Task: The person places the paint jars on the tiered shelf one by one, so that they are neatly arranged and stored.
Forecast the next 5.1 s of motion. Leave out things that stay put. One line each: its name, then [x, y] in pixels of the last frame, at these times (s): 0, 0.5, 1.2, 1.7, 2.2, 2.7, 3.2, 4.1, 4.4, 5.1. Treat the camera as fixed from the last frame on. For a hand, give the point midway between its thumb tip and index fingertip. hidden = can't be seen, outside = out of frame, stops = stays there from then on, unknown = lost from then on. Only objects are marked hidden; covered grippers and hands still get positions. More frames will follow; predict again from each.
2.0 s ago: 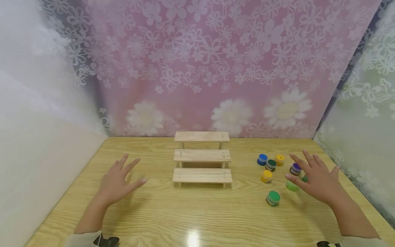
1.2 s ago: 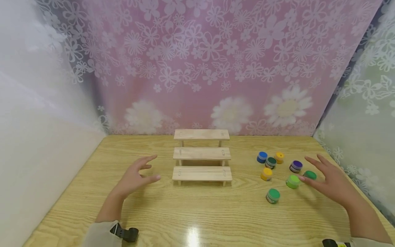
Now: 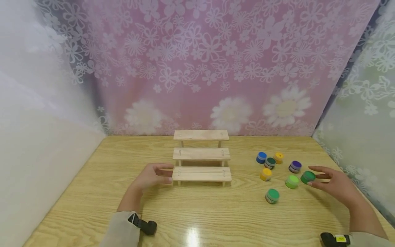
green paint jar: [308, 178] [308, 178] [305, 176] [301, 172] [300, 170] [290, 169] [279, 168] [260, 167] [254, 164] [241, 158]
right hand: [311, 174] [310, 176] [308, 174] [304, 170] [303, 168] [294, 166] [284, 167] [265, 166] [259, 163] [246, 156]

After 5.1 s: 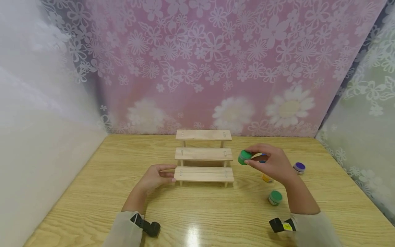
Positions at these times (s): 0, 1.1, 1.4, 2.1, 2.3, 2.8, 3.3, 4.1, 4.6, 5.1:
green paint jar: [244, 158] [216, 140] [208, 137] [192, 130] [190, 130] [187, 131] [186, 131] stops
right hand: [249, 156] [220, 140] [212, 135] [195, 129] [193, 128] [190, 129] [188, 129] [189, 128] [198, 130] [205, 133]

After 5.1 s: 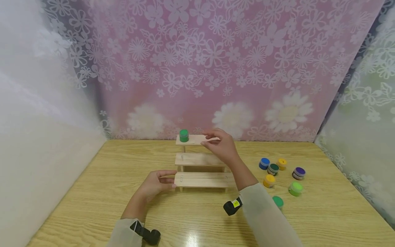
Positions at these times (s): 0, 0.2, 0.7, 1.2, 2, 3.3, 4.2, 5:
green paint jar: [278, 202] [278, 202] [278, 202] [278, 202] [278, 202] [278, 202] [276, 204] [270, 201]
right hand: [205, 138] [208, 140] [215, 147] [223, 153] [246, 162] [277, 180] [278, 194] [275, 196]

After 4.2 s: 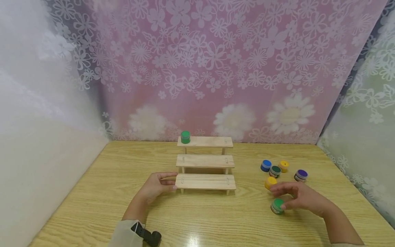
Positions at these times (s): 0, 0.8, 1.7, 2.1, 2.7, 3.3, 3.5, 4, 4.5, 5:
green paint jar: [278, 206] [271, 203] [260, 190] [255, 183] [249, 175] [242, 168] [239, 166] [232, 160] [224, 153] [216, 145]
right hand: [279, 196] [276, 198] [264, 185] [260, 180] [253, 172] [246, 166] [243, 163] [236, 157] [227, 150] [219, 142]

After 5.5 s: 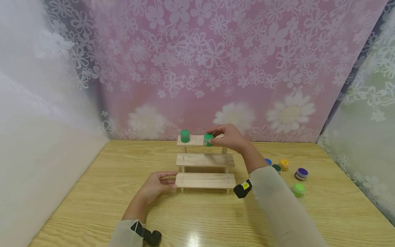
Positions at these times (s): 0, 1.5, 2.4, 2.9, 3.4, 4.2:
right hand: [211, 137] [213, 133] [226, 142] [234, 150] [244, 159] [262, 165]

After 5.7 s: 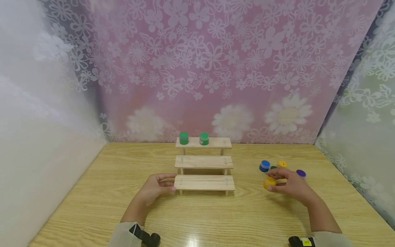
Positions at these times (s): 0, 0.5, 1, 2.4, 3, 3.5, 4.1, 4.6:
yellow paint jar: [269, 183] [265, 185] [263, 186] [257, 178] [253, 174] [249, 172] [246, 165] [243, 155]
right hand: [270, 179] [267, 182] [264, 183] [260, 175] [256, 172] [251, 171] [248, 163] [245, 153]

